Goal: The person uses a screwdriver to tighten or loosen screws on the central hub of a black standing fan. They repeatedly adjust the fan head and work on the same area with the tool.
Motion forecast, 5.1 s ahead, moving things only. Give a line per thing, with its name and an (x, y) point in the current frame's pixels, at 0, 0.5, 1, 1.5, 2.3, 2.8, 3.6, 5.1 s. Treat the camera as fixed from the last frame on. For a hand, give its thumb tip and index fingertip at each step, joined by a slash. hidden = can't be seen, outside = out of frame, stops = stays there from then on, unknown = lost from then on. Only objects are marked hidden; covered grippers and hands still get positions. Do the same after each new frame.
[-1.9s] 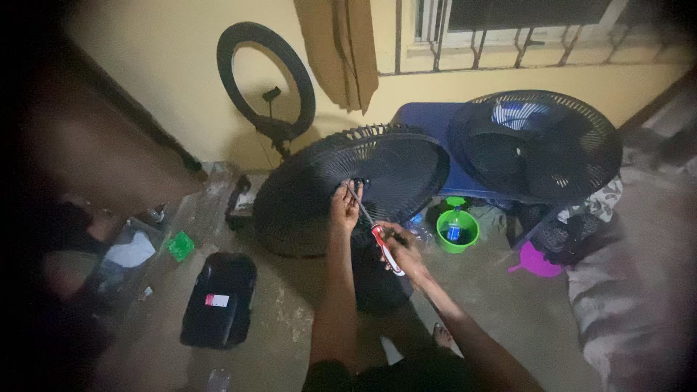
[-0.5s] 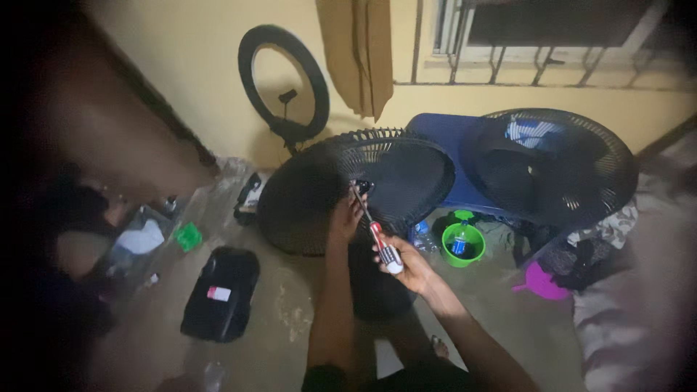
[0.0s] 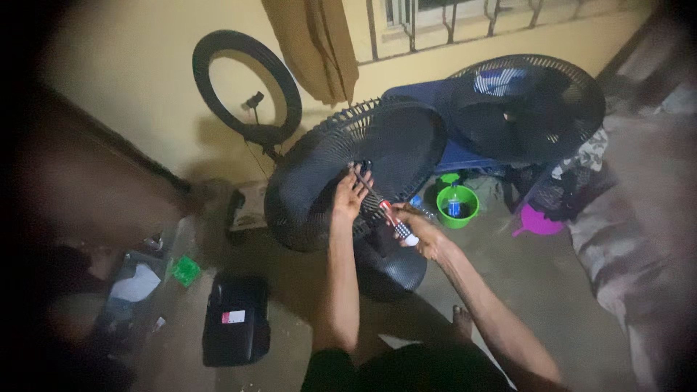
screwdriver with flag-pattern handle: (389, 211) (389, 219) (385, 224) (380, 226) (382, 226) (397, 237) (459, 196) (548, 140)
black standing fan with rear grille: (357, 173) (357, 173) (357, 173) (357, 173) (357, 173) (363, 192) stops
left hand: (353, 174)/(354, 164) (343, 179)/(351, 172) (340, 193)/(346, 181) (337, 186)/(345, 180) (340, 185)/(346, 178) (348, 195)/(358, 188) (427, 205)/(420, 203) (529, 133)/(532, 134)
right hand: (395, 212)/(387, 211) (402, 218)/(385, 226) (393, 226)/(379, 237) (389, 226)/(375, 228) (390, 225)/(375, 230) (401, 239)/(397, 234) (437, 200)/(432, 198) (539, 139)/(537, 140)

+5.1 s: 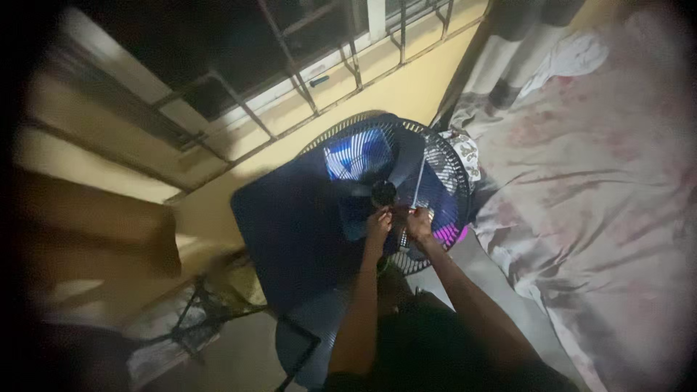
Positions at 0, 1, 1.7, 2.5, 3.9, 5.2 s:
screwdriver with flag-pattern handle: (414, 207) (411, 209) (372, 331) outside outside outside
left hand: (391, 212)/(395, 208) (381, 213)/(387, 211) (348, 310)/(354, 303) outside (250, 388)/(242, 369) (265, 382)/(272, 370)
right hand: (405, 211)/(404, 209) (401, 211)/(396, 212) (377, 344)/(367, 328) outside outside outside

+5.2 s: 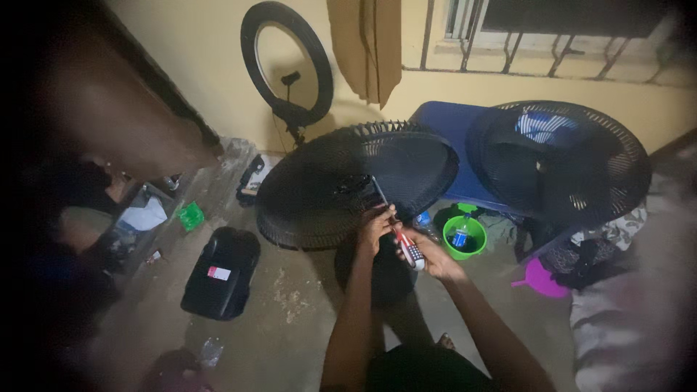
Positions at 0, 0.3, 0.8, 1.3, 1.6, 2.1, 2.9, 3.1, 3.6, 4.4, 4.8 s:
screwdriver with flag-pattern handle: (399, 230) (395, 229) (393, 229) (395, 229) (395, 231) (402, 235) (430, 238) (450, 238) (558, 237) (585, 195) (566, 191)
black standing fan with rear grille: (357, 185) (357, 185) (357, 185) (357, 185) (357, 185) (354, 197) (350, 206) stops
left hand: (391, 209)/(394, 209) (385, 208)/(392, 201) (369, 190)/(373, 180) (371, 188)/(373, 178) (369, 187)/(375, 181) (376, 185)/(374, 180) (389, 219)/(400, 222) (420, 230)/(422, 228) (522, 229)/(521, 224) (561, 185)/(557, 187) (549, 177)/(545, 187)
right hand: (404, 227)/(394, 232) (399, 230)/(393, 236) (399, 233)/(393, 228) (398, 234)/(396, 226) (400, 232)/(395, 225) (399, 242)/(400, 234) (416, 244)/(413, 237) (434, 238)/(430, 232) (540, 226)/(533, 227) (577, 184)/(568, 189) (554, 185)/(548, 187)

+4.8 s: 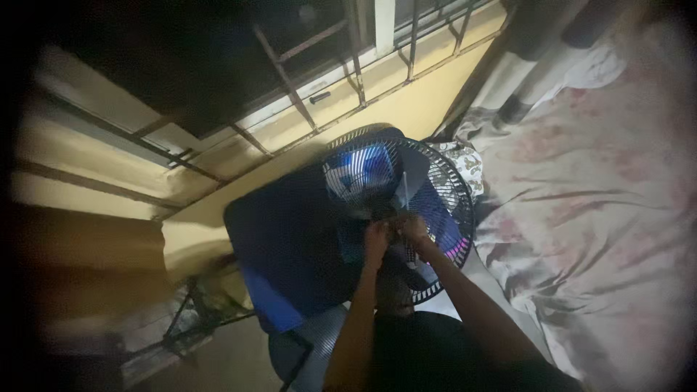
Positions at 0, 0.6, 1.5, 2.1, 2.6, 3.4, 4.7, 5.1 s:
screwdriver with flag-pattern handle: (408, 220) (403, 232) outside outside outside outside outside outside
left hand: (386, 220)/(390, 227) (381, 222)/(385, 218) outside outside outside outside outside outside
right hand: (395, 222)/(393, 222) (401, 229)/(392, 226) outside outside outside outside outside outside

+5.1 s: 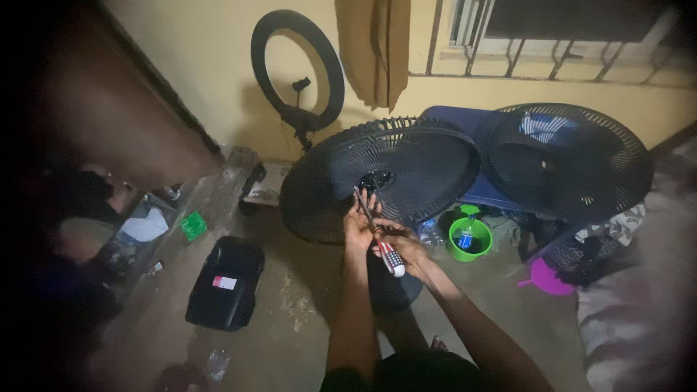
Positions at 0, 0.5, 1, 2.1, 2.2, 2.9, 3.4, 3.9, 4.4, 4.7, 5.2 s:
screwdriver with flag-pattern handle: (379, 237) (378, 237) (390, 236) (404, 239) (405, 240) (405, 240) (409, 243) (423, 235) (403, 212) (404, 201) (375, 205)
black standing fan with rear grille: (379, 181) (379, 181) (379, 181) (373, 195) (372, 197) (365, 200) (362, 208) (363, 215) (366, 212) (371, 213) (385, 206)
left hand: (355, 200)/(359, 189) (354, 197)/(359, 192) (357, 192)/(361, 193) (350, 194)/(354, 207) (352, 197)/(358, 203) (349, 197)/(355, 195) (343, 203)/(351, 197) (347, 210)/(354, 203) (348, 215)/(351, 204) (354, 216)/(354, 204) (364, 223)/(371, 202)
right hand: (381, 235)/(376, 224) (389, 234)/(379, 234) (395, 248)/(388, 232) (407, 246)/(402, 233) (408, 245)/(403, 232) (408, 244)/(400, 228) (412, 247)/(403, 231) (405, 231)/(402, 222) (386, 209)/(395, 182) (385, 196)/(389, 193) (363, 205)/(369, 202)

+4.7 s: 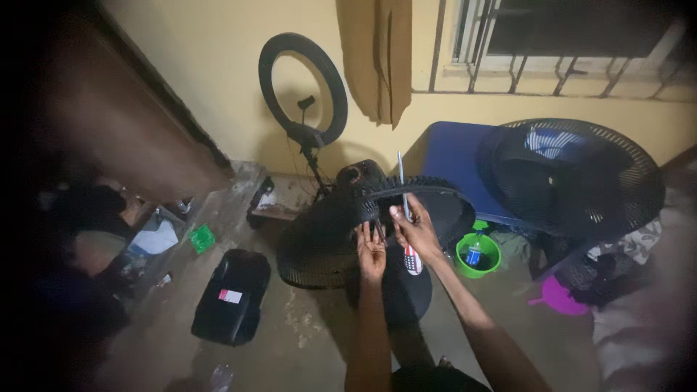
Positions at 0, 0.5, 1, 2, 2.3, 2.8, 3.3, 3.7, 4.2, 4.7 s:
screwdriver with flag-pattern handle: (407, 218) (379, 222) (398, 192) (396, 248) (386, 263) (383, 264) (384, 266) (382, 265) stops
black standing fan with rear grille: (375, 230) (388, 224) (374, 216) stops
left hand: (359, 231)/(359, 218) (368, 238)/(376, 217) (353, 227)/(351, 226) (368, 224)/(365, 215) (361, 220)/(363, 217) (363, 222)/(365, 218) (363, 221)/(364, 217) (357, 222)/(360, 217) (361, 221)/(363, 216) (358, 216)/(360, 214)
right hand: (389, 212)/(393, 210) (367, 221)/(373, 218) (376, 186)/(380, 187) (395, 250)/(392, 247) (380, 257)/(373, 253) (381, 259)/(370, 253) (380, 253)/(374, 256) (377, 257)/(367, 248) (379, 253)/(370, 251) (382, 248)/(365, 253)

